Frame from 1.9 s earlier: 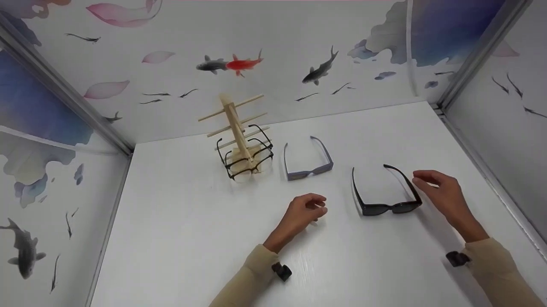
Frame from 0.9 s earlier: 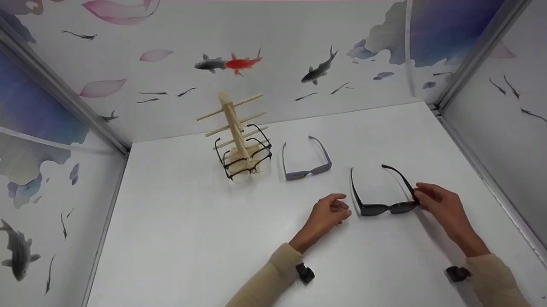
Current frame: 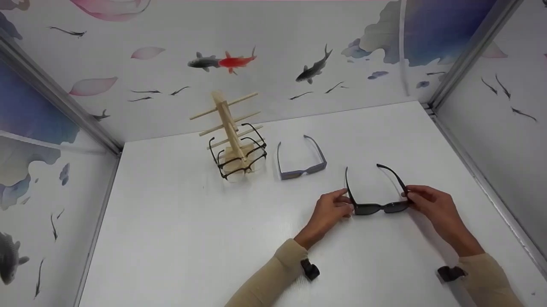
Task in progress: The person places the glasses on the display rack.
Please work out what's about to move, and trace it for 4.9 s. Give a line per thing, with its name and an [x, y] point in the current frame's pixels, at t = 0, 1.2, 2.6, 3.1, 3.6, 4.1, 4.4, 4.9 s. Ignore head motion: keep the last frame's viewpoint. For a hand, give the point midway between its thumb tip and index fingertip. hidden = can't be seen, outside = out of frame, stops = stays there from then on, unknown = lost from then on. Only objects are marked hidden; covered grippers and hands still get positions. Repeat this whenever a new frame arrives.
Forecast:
black sunglasses: [381, 206] [367, 204] [345, 201] [338, 201] [334, 201] [326, 201] [323, 198] [314, 195]
left hand: [354, 198] [338, 195] [317, 190] [310, 189] [305, 189] [297, 189] [294, 186] [285, 182]
right hand: [409, 192] [395, 190] [372, 185] [366, 184] [362, 183] [355, 182] [352, 180] [345, 176]

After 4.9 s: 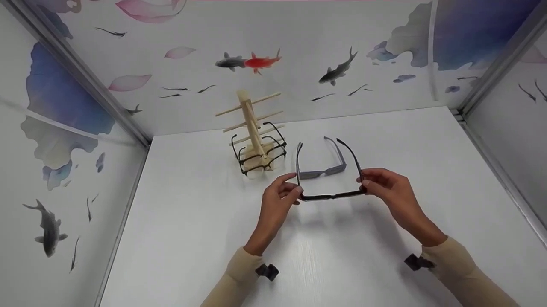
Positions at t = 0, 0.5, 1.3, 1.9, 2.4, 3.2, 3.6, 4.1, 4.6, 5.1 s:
black sunglasses: [332, 196] [323, 193] [311, 189] [301, 186] [290, 182] [281, 173] [277, 168] [274, 160] [269, 157] [268, 150]
left hand: [303, 181] [293, 178] [280, 176] [267, 175] [257, 173] [248, 165] [245, 161] [241, 155] [237, 151] [234, 146]
right hand: [364, 179] [354, 174] [343, 168] [332, 165] [320, 160] [310, 150] [306, 145] [302, 137] [297, 132] [293, 126]

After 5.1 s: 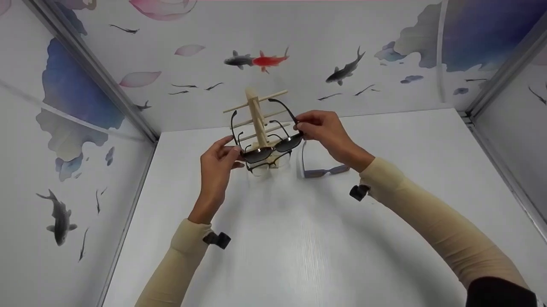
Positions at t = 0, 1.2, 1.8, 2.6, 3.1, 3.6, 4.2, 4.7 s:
black sunglasses: [273, 148] [269, 136] [267, 135] stops
left hand: [241, 143] [239, 132] [238, 133] [237, 132] [233, 148] [246, 161] [262, 171] [276, 174]
right hand: [300, 124] [294, 114] [291, 116] [291, 116] [308, 124] [322, 137] [340, 149] [352, 156]

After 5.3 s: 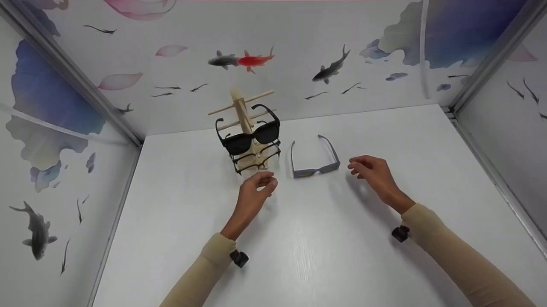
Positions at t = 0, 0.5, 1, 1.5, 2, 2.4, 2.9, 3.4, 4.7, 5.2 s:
left hand: [280, 179] [287, 178] [292, 176] [295, 173] [297, 170] [296, 169] [296, 171] [298, 171] stops
right hand: [353, 163] [355, 167] [352, 166] [347, 165] [343, 163] [342, 161] [341, 164] [343, 167] [346, 171] [349, 169]

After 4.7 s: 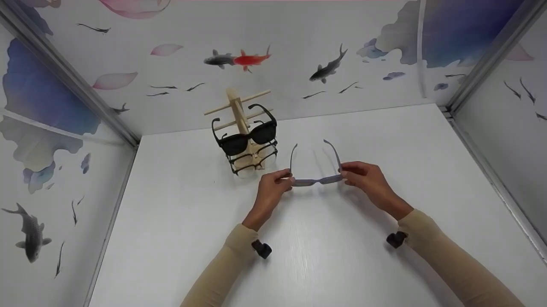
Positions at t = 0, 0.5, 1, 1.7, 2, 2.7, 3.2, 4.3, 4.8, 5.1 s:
blue-purple framed glasses: [317, 181] [319, 180] [323, 178] [326, 173] [328, 171] [327, 165] [325, 159] [313, 147] [305, 142] [298, 139]
left hand: [296, 175] [297, 175] [299, 171] [302, 164] [303, 162] [300, 156] [297, 151] [282, 141] [271, 137] [264, 135]
right hand: [344, 171] [346, 169] [351, 167] [356, 161] [357, 159] [359, 151] [357, 145] [345, 130] [336, 122] [330, 120]

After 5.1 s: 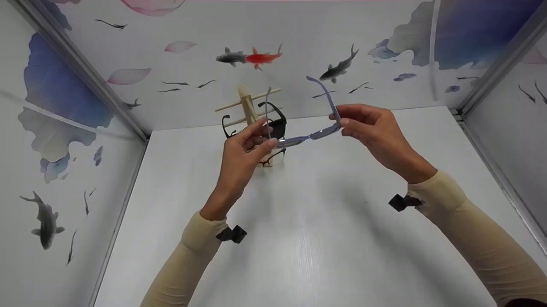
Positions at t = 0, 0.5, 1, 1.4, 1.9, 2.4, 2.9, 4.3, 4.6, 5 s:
blue-purple framed glasses: [309, 136] [293, 133] [280, 132] [271, 132] [262, 130] [261, 127] [259, 122] [256, 119] stops
left hand: [275, 132] [260, 129] [246, 130] [240, 131] [234, 130] [230, 127] [228, 122] [229, 119] [229, 119] [224, 125]
right hand: [340, 119] [326, 113] [311, 112] [303, 111] [295, 110] [290, 105] [287, 102] [284, 101] [284, 101] [296, 106]

